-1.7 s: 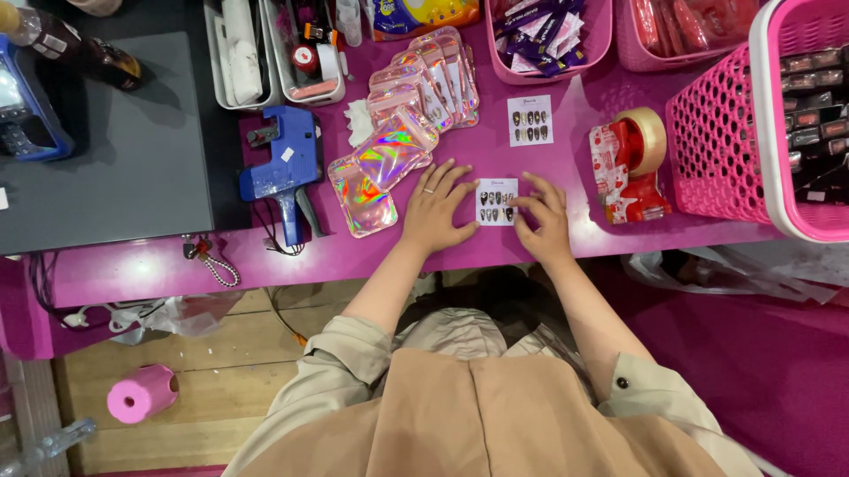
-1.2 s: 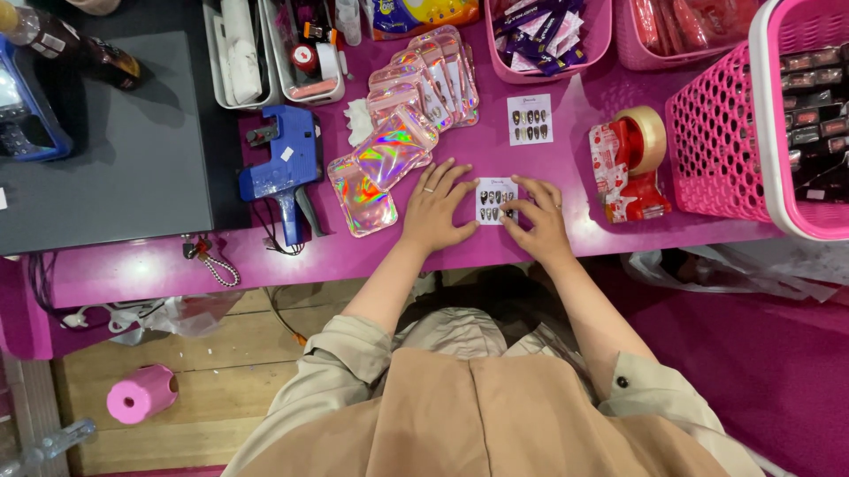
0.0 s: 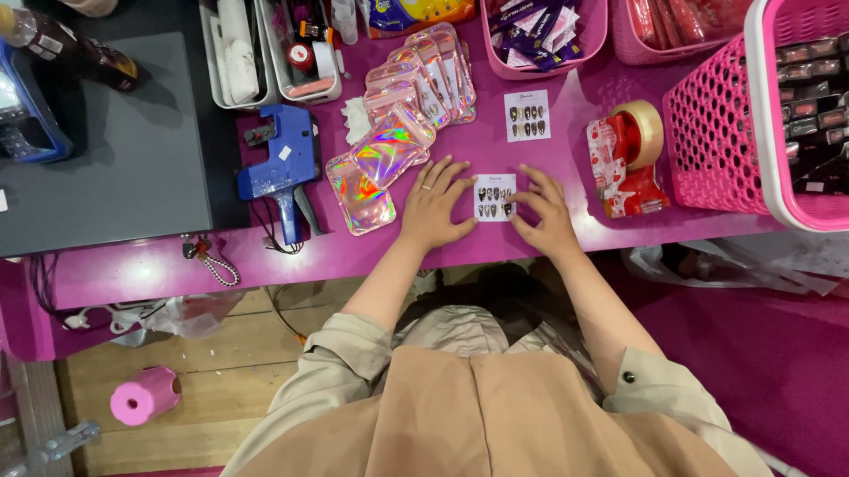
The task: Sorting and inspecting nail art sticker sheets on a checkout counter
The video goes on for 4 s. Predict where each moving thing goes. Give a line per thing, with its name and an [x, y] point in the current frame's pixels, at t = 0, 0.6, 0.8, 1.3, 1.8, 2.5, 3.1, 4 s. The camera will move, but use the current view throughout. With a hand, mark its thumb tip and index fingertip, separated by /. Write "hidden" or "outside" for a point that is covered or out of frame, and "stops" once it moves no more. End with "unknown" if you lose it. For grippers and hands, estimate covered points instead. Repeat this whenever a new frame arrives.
white card of black press-on nails: [495, 197] [495, 197] [495, 198] [495, 198] [496, 198] [498, 197] [512, 184] [539, 168]
left hand: [476, 224]/[475, 180] [476, 224]/[476, 181] [476, 223]/[474, 181] [476, 224]/[474, 180] [475, 224]/[476, 172] [477, 225]/[476, 176] [487, 218]/[478, 162] [512, 161]/[510, 160]
right hand: [511, 215]/[508, 198] [507, 214]/[508, 202] [508, 213]/[509, 201] [510, 216]/[513, 190] [504, 225]/[509, 180] [509, 192]/[508, 159] [532, 173]/[526, 162] [555, 150]/[548, 141]

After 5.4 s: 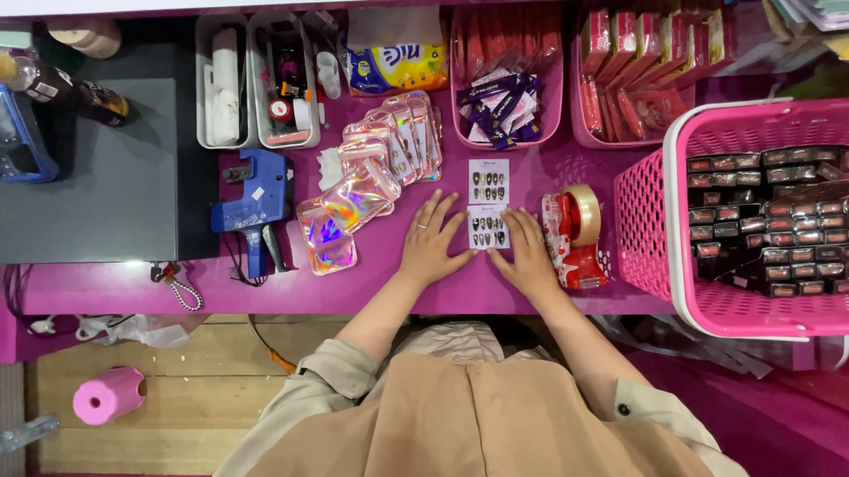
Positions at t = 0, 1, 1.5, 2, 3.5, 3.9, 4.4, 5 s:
holographic zip pouch: [359, 195] [359, 195] [359, 195] [354, 187] [330, 230] [330, 221] stops
clear-front pink pouch of press-on nails: hidden hidden hidden [345, 172] [345, 172] [348, 184] [356, 183] [363, 187]
left hand: [476, 254]/[466, 214] [476, 252]/[470, 209] [473, 254]/[471, 207] [376, 236]/[360, 212] [348, 278]/[339, 259] [342, 264]/[337, 247] [355, 260]/[349, 243] [373, 220]/[356, 196]
right hand: [489, 249]/[501, 214] [491, 243]/[504, 214] [491, 245]/[500, 218] [434, 247]/[429, 226] [322, 214]/[309, 199] [375, 199]/[364, 175] [381, 208]/[374, 201] [406, 215]/[390, 197]

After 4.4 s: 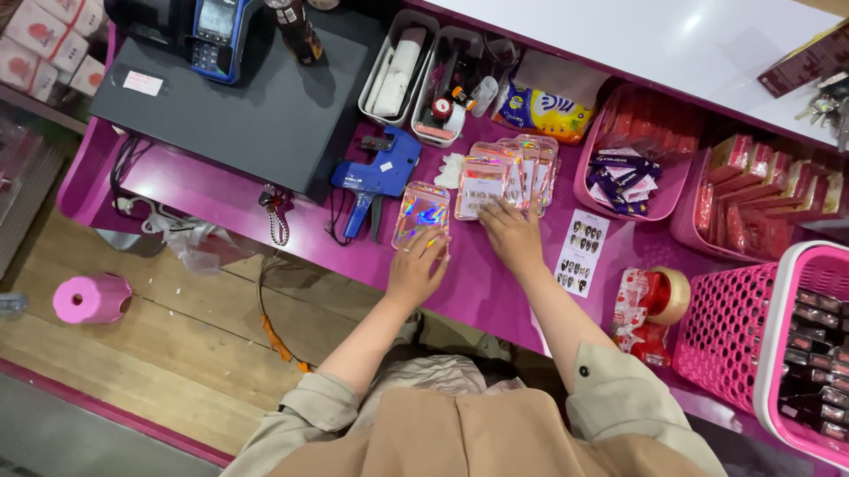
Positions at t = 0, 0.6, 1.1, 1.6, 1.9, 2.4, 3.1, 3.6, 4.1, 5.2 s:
clear-front pink pouch of press-on nails: [480, 189] [486, 196] [499, 213] [511, 217] [525, 222] [537, 249] [552, 255] [551, 256] [558, 249] [573, 247]
left hand: [447, 256]/[450, 239] [472, 228]/[467, 201] [476, 225]/[482, 192] [506, 245]/[490, 200] [505, 248]/[514, 200] [518, 248]/[530, 220] [541, 280]/[557, 225] [539, 286]/[558, 227] [559, 255]/[537, 246] [562, 244]/[566, 236]
right hand: [480, 221]/[477, 212] [499, 236]/[492, 214] [525, 258]/[506, 233] [545, 255]/[531, 232] [556, 257]/[553, 235] [560, 242]/[563, 234] [561, 252]/[581, 232] [557, 254]/[565, 237] [560, 247]/[587, 232] [566, 242]/[580, 227]

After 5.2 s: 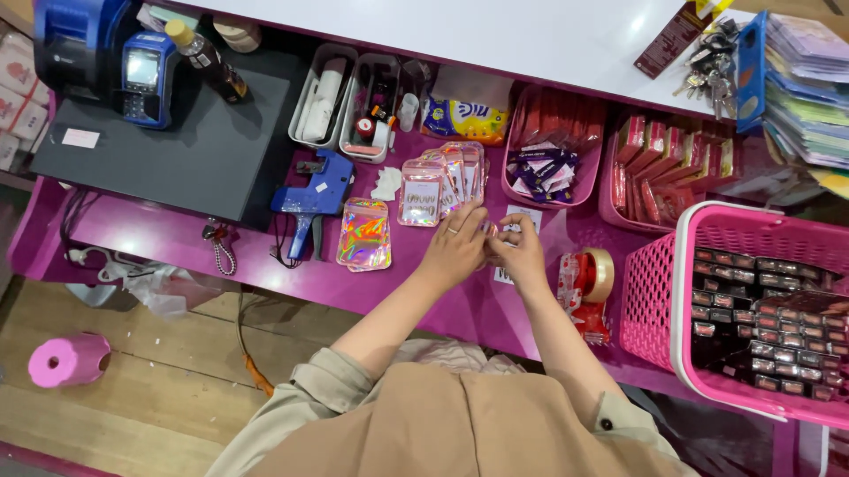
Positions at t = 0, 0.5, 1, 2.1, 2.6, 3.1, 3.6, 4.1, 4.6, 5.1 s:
clear-front pink pouch of press-on nails: [487, 241] [491, 239] [489, 237] [481, 233] [475, 233] [473, 228] [477, 234] [472, 236] [470, 240] [459, 244]
left hand: [480, 240]/[483, 232] [488, 239]/[488, 232] [483, 238]/[479, 235] [483, 276]/[484, 205] [481, 269]/[478, 206] [480, 259]/[480, 201] [482, 258]/[488, 210] [480, 254]/[482, 208] [476, 272]/[477, 213] [424, 229]/[418, 229]
right hand: [492, 238]/[503, 223] [496, 240]/[503, 229] [491, 243]/[499, 233] [502, 237]/[487, 235] [494, 236]/[482, 226] [477, 234]/[480, 219] [472, 236]/[474, 227] [476, 239]/[480, 232] [472, 243]/[473, 237] [476, 250]/[477, 243]

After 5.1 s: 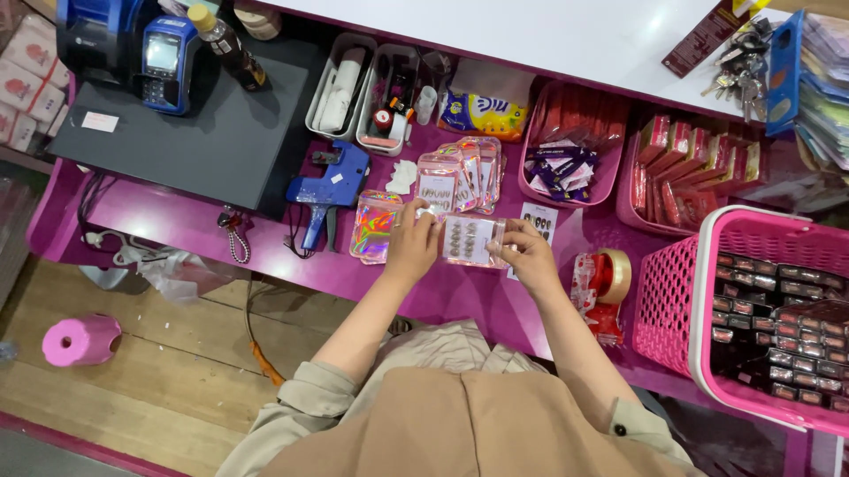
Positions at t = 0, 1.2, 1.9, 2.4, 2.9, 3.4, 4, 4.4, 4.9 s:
clear-front pink pouch of press-on nails: [474, 241] [474, 262] [473, 263] [474, 261] [471, 260] [467, 260] [463, 260] stops
white card of brown press-on nails: [468, 240] [476, 262] stops
left hand: [438, 225]/[432, 225] [475, 291]/[478, 227] [474, 290]/[476, 236] [476, 286]/[476, 234] [475, 287]/[473, 231] [481, 282]/[469, 229] [472, 282]/[464, 229] stops
right hand: [490, 248]/[492, 240] [481, 265]/[483, 259] [482, 265]/[483, 261] [483, 263]/[484, 260] [484, 263]/[485, 260] [484, 261]/[486, 258] [490, 255]/[492, 253] stops

